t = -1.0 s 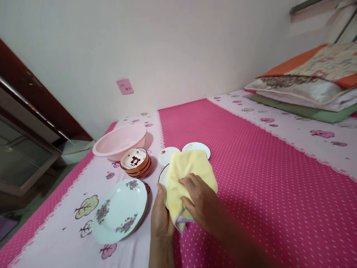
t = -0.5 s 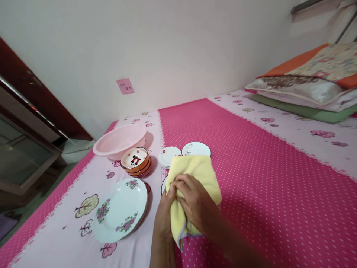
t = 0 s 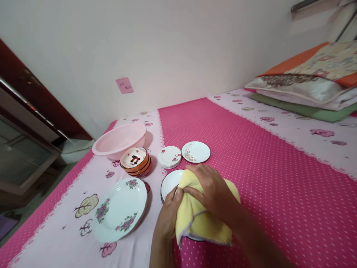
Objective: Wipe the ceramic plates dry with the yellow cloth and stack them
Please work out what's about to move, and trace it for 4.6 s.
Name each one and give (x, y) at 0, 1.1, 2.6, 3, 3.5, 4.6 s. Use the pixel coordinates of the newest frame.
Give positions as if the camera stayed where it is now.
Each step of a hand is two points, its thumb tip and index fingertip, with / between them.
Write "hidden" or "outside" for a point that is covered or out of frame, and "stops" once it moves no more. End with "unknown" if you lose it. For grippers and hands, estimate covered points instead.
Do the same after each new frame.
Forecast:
yellow cloth: (204, 210) (186, 201) (183, 196) (193, 205) (175, 201) (190, 207)
white plate with dark rim and brown flowers: hidden (172, 188) (170, 182) (176, 200) (163, 182) (171, 195)
right hand: (185, 186)/(185, 169) (186, 178)/(187, 170) (187, 180)/(184, 174) (190, 191)/(183, 181) (179, 185)/(174, 178) (190, 187)/(181, 182)

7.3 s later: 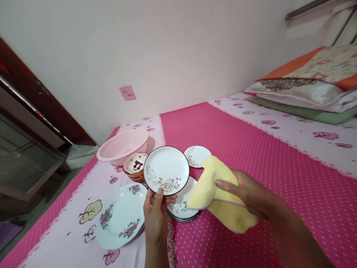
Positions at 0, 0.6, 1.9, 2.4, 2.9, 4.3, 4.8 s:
yellow cloth: (220, 196) (230, 206) (218, 214) stops
white plate with dark rim and brown flowers: (166, 170) (168, 171) (195, 189) (211, 166) (207, 152) (199, 156) (198, 155)
left hand: (164, 187)/(159, 180) (167, 187)/(163, 183) (182, 193)/(184, 198) (169, 187)/(172, 185) (163, 186)/(166, 184) stops
right hand: (216, 180)/(211, 181) (214, 186)/(219, 192) (207, 178)/(203, 173) (226, 162)/(223, 157) (217, 149)/(217, 148) (209, 152)/(211, 152) (208, 153)/(210, 155)

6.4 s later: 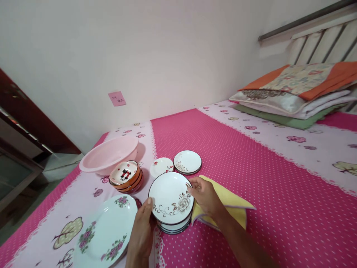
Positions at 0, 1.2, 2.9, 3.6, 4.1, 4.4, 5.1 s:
yellow cloth: (223, 204) (214, 197) (251, 203) (250, 197) (248, 189) (270, 149) (235, 226)
white plate with dark rim and brown flowers: (171, 197) (159, 198) (157, 198) (155, 198) stops
left hand: (155, 195)/(158, 197) (148, 199)/(146, 192) (146, 200)/(144, 192) (144, 200)/(141, 193) stops
right hand: (188, 189)/(186, 184) (212, 183)/(207, 186) (272, 202)/(267, 192) (225, 199)/(222, 204) (240, 193)/(233, 194) (281, 126)/(270, 123) (251, 204)/(250, 208)

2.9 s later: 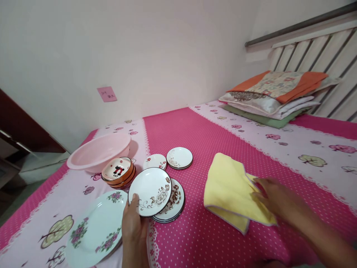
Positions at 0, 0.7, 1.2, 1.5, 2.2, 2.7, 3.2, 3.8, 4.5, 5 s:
yellow cloth: (234, 192) (233, 187) (232, 180) (249, 144) (220, 213) (223, 213) (222, 209) (223, 205) (221, 213) (221, 214)
right hand: (250, 189)/(247, 181) (212, 189)/(209, 193) (225, 183)/(219, 184) (257, 123)/(249, 121) (233, 191)/(232, 195) (248, 178)/(248, 177) (215, 241)/(208, 233) (204, 225)/(199, 228) (250, 190)/(257, 196) (228, 174)/(229, 174)

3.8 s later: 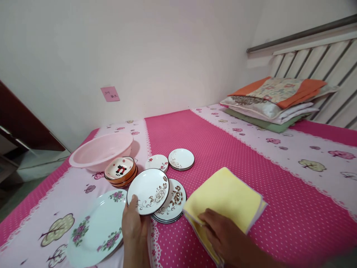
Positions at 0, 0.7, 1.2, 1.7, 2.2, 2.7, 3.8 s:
yellow cloth: (224, 207) (222, 215) (222, 216) (237, 207) (232, 208) (206, 175) (182, 190)
white plate with dark rim and brown flowers: (148, 191) (149, 191) (151, 192) (152, 193) (156, 191) (160, 192) (166, 190)
left hand: (138, 195)/(135, 189) (139, 195)/(136, 188) (140, 193)/(138, 187) (141, 193)/(139, 187) (141, 190)/(145, 183) (146, 191)/(147, 184) (158, 189)/(161, 184)
right hand: (206, 227)/(200, 230) (252, 193)/(258, 200) (229, 176)/(230, 177) (242, 173)/(244, 174) (222, 187)/(221, 189) (209, 170)/(209, 163) (174, 196)/(171, 173)

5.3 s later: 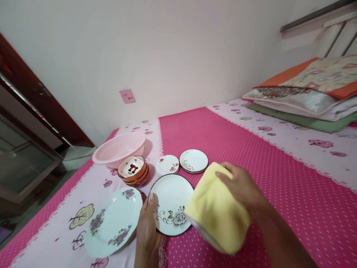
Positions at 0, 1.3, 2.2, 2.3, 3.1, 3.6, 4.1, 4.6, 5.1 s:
yellow cloth: (218, 209) hidden (189, 230) (188, 229) (204, 229) (210, 225) (216, 212) (185, 198) (181, 202)
white plate with dark rim and brown flowers: (172, 204) (188, 216) (170, 204) (169, 200) (177, 211) (170, 202) (168, 198) (173, 198) (171, 198)
left hand: (156, 193)/(158, 188) (187, 209)/(193, 200) (153, 195)/(154, 192) (150, 195)/(151, 192) (160, 197)/(158, 188) (150, 192)/(150, 187) (147, 191)/(146, 188) (158, 192)/(161, 185) (152, 191)/(164, 185)

